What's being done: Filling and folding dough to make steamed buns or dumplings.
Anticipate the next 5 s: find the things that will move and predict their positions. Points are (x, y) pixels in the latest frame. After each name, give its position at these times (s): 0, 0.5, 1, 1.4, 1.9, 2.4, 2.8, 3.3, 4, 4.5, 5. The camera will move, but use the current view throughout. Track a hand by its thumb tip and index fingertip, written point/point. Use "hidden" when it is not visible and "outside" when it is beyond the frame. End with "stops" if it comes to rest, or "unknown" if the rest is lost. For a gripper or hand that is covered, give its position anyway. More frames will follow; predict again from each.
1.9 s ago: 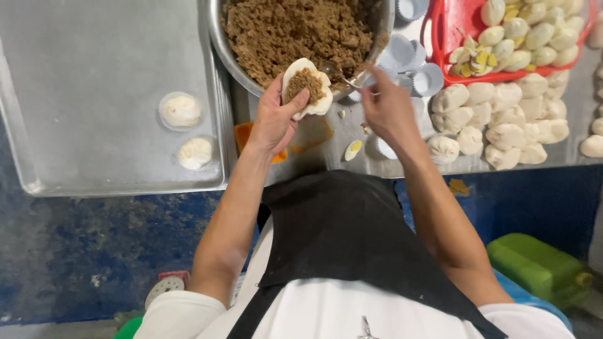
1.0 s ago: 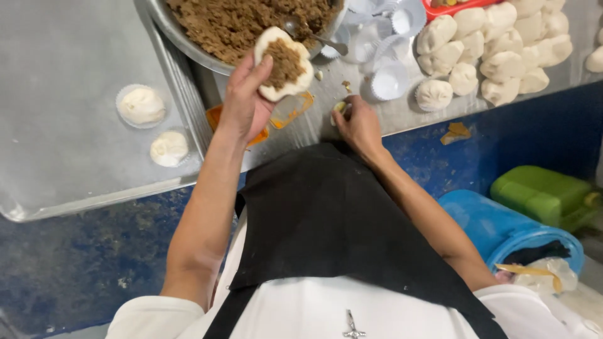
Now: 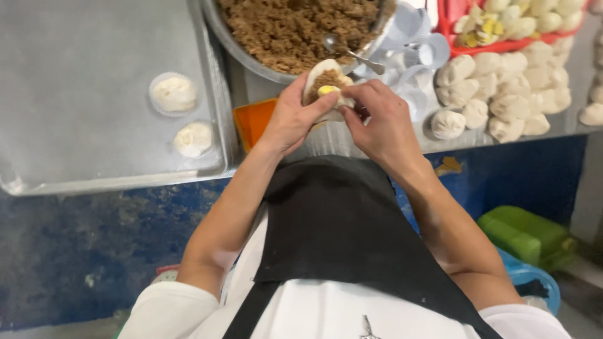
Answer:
dough wrapper with meat filling (bun): (329, 89) (326, 94) (330, 78) (352, 89) (359, 97) (367, 97) (357, 95) (349, 90) (353, 91) (342, 88) (346, 107)
boiled egg wedge: (330, 92) (322, 95) (327, 82) (360, 91) (375, 93) (374, 95) (372, 95) hidden hidden hidden hidden
left hand: (332, 95)/(332, 72) (328, 101)/(331, 73) (327, 90)/(322, 56) (353, 105)/(354, 69) (364, 106)/(367, 73) (362, 106)/(375, 74) (360, 103)/(366, 48) (351, 101)/(359, 67) (350, 90)/(359, 65) (318, 85)/(340, 59) (321, 85)/(364, 79)
right hand: (342, 109)/(343, 94) (351, 97)/(349, 79) (355, 101)/(357, 88) (377, 100)/(379, 86) (385, 112)/(390, 101) (381, 105)/(397, 85) (365, 106)/(376, 83) (360, 104)/(367, 90) (354, 102)/(368, 86) (362, 106)/(364, 85) (361, 115)/(372, 95)

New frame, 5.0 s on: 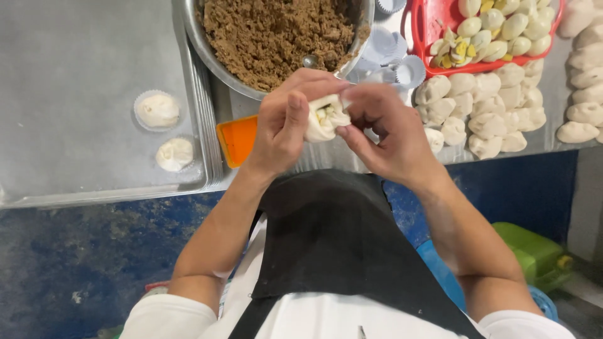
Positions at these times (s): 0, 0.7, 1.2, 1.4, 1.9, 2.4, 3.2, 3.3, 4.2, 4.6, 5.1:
dough wrapper with meat filling (bun): (325, 118) (327, 114) (328, 92) (331, 95) (322, 107) (323, 97) (323, 103) (322, 104) (304, 106) (308, 119) (308, 147)
left hand: (299, 98)/(342, 92) (317, 92)/(361, 80) (297, 67)/(343, 67) (301, 65)/(348, 71) (298, 60)/(341, 97) (287, 63)/(337, 86) (305, 76)/(317, 83) (308, 79)/(318, 83) (264, 63)/(306, 84) (289, 70)/(330, 94) (297, 76)/(356, 111)
right hand: (341, 126)/(351, 106) (340, 128)/(345, 104) (342, 109)/(351, 91) (344, 109)/(352, 89) (334, 119)/(337, 105) (337, 101)/(343, 87) (337, 106)/(334, 95) (323, 107)/(326, 98) (375, 80)/(384, 52) (310, 140)/(312, 92) (318, 164)/(306, 117)

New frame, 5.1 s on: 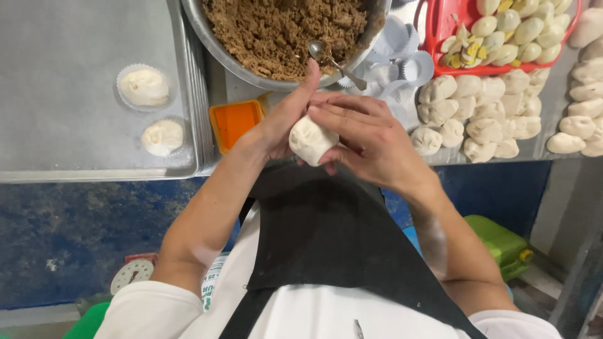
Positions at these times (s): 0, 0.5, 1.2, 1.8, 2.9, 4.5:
dough wrapper with meat filling (bun): (313, 139) (316, 133) (320, 121) (357, 138) (453, 157) hidden
white paper liner: (385, 111) (385, 111) (385, 111) (385, 111) (398, 103) hidden
left hand: (308, 63)/(364, 105) (316, 67)/(350, 113) (312, 63)/(344, 106) (347, 96)/(358, 121) (409, 121)/(409, 100) (168, 41)/(170, 36)
right hand: (321, 158)/(313, 109) (324, 156)/(321, 117) (337, 132)/(341, 108) (355, 151)/(368, 124) (452, 160)/(460, 151) outside

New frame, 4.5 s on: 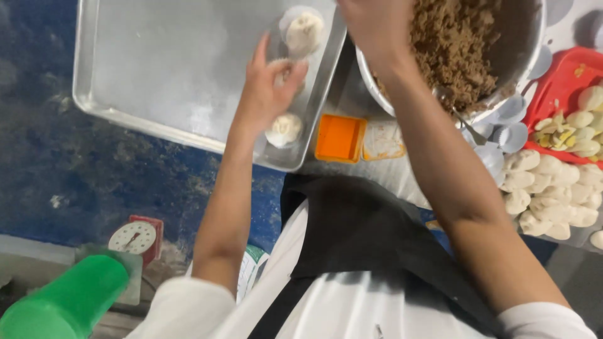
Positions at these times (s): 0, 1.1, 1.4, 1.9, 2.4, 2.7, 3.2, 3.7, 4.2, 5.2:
metal spoon: (460, 118) (460, 118) (460, 118) (460, 118) (460, 118) (460, 118) (460, 118) (460, 118) (441, 88) (417, 84)
white dough piece: (516, 202) (516, 202) (516, 202) (501, 222) (506, 183) (468, 176) (474, 182) (430, 163) (394, 154) (398, 89)
left hand: (308, 74)/(306, 68) (326, 16)/outside (371, 35)/(377, 0) (481, 143)/(506, 136) (450, 90)/(516, 92) (476, 106)/(506, 119) (434, 184)/(433, 184) (394, 142)/(403, 140) (369, 142)/(375, 139) (372, 67)/(390, 66)
right hand: outside (495, 209)/(502, 208) (506, 197)/(512, 195) (465, 186)/(459, 173) (494, 163)/(575, 141) (508, 177)/(527, 139) (477, 191)/(484, 172) (460, 136)/(475, 111) (443, 99)/(447, 100) (419, 102)/(417, 90)

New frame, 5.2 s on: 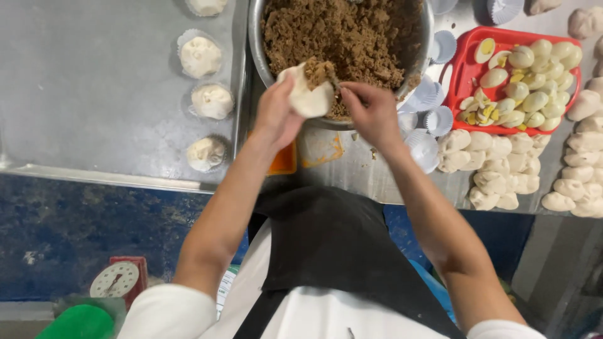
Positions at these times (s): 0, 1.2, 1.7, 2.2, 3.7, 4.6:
metal spoon: (334, 82) (341, 96) (344, 108) (342, 113) (339, 108) (356, 112)
white dough piece: (307, 90) (311, 98) (318, 108) (317, 106) (313, 99) (304, 106)
left hand: (290, 73)/(309, 69) (297, 84)/(310, 75) (319, 101)/(317, 85) (312, 95)/(316, 86) (300, 91)/(308, 80) (283, 88)/(300, 86)
right hand: (341, 99)/(338, 88) (350, 118)/(346, 100) (355, 132)/(352, 114) (354, 133)/(348, 119) (369, 127)/(354, 119) (415, 126)/(421, 116)

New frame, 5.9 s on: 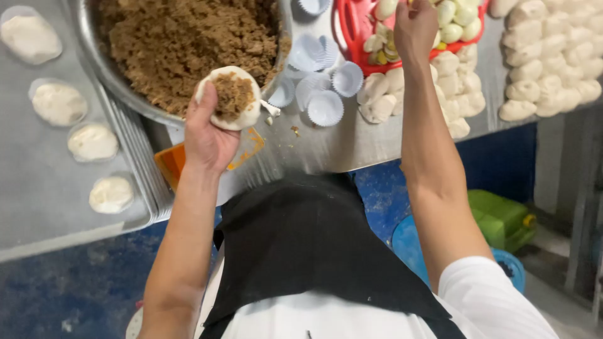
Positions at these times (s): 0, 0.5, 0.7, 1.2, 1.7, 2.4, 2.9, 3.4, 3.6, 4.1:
white dough piece: (229, 98) (229, 110) (229, 105) (231, 143) (251, 157) (262, 156) (270, 155) (261, 152) (248, 149) (253, 147)
boiled egg piece: hidden (392, 2) (351, 97) (294, 153) (291, 148) (290, 144) (285, 142) (293, 146) (293, 146) (278, 141)
left hand: (207, 87)/(220, 75) (207, 99)/(217, 87) (207, 93)/(217, 82) (213, 130)/(225, 117) (244, 144)/(255, 137) (260, 143)/(267, 138) (268, 143)/(275, 139) (255, 140)/(262, 136) (244, 138)/(252, 133) (244, 139)/(254, 128)
right hand: (402, 2)/(407, 6) (381, 5)/outside (343, 112)/(352, 86) (294, 161)/(297, 144) (290, 153)/(295, 138) (297, 145)/(296, 134) (292, 147)/(294, 137) (312, 141)/(318, 131) (300, 149)/(309, 137) (280, 151)/(280, 137)

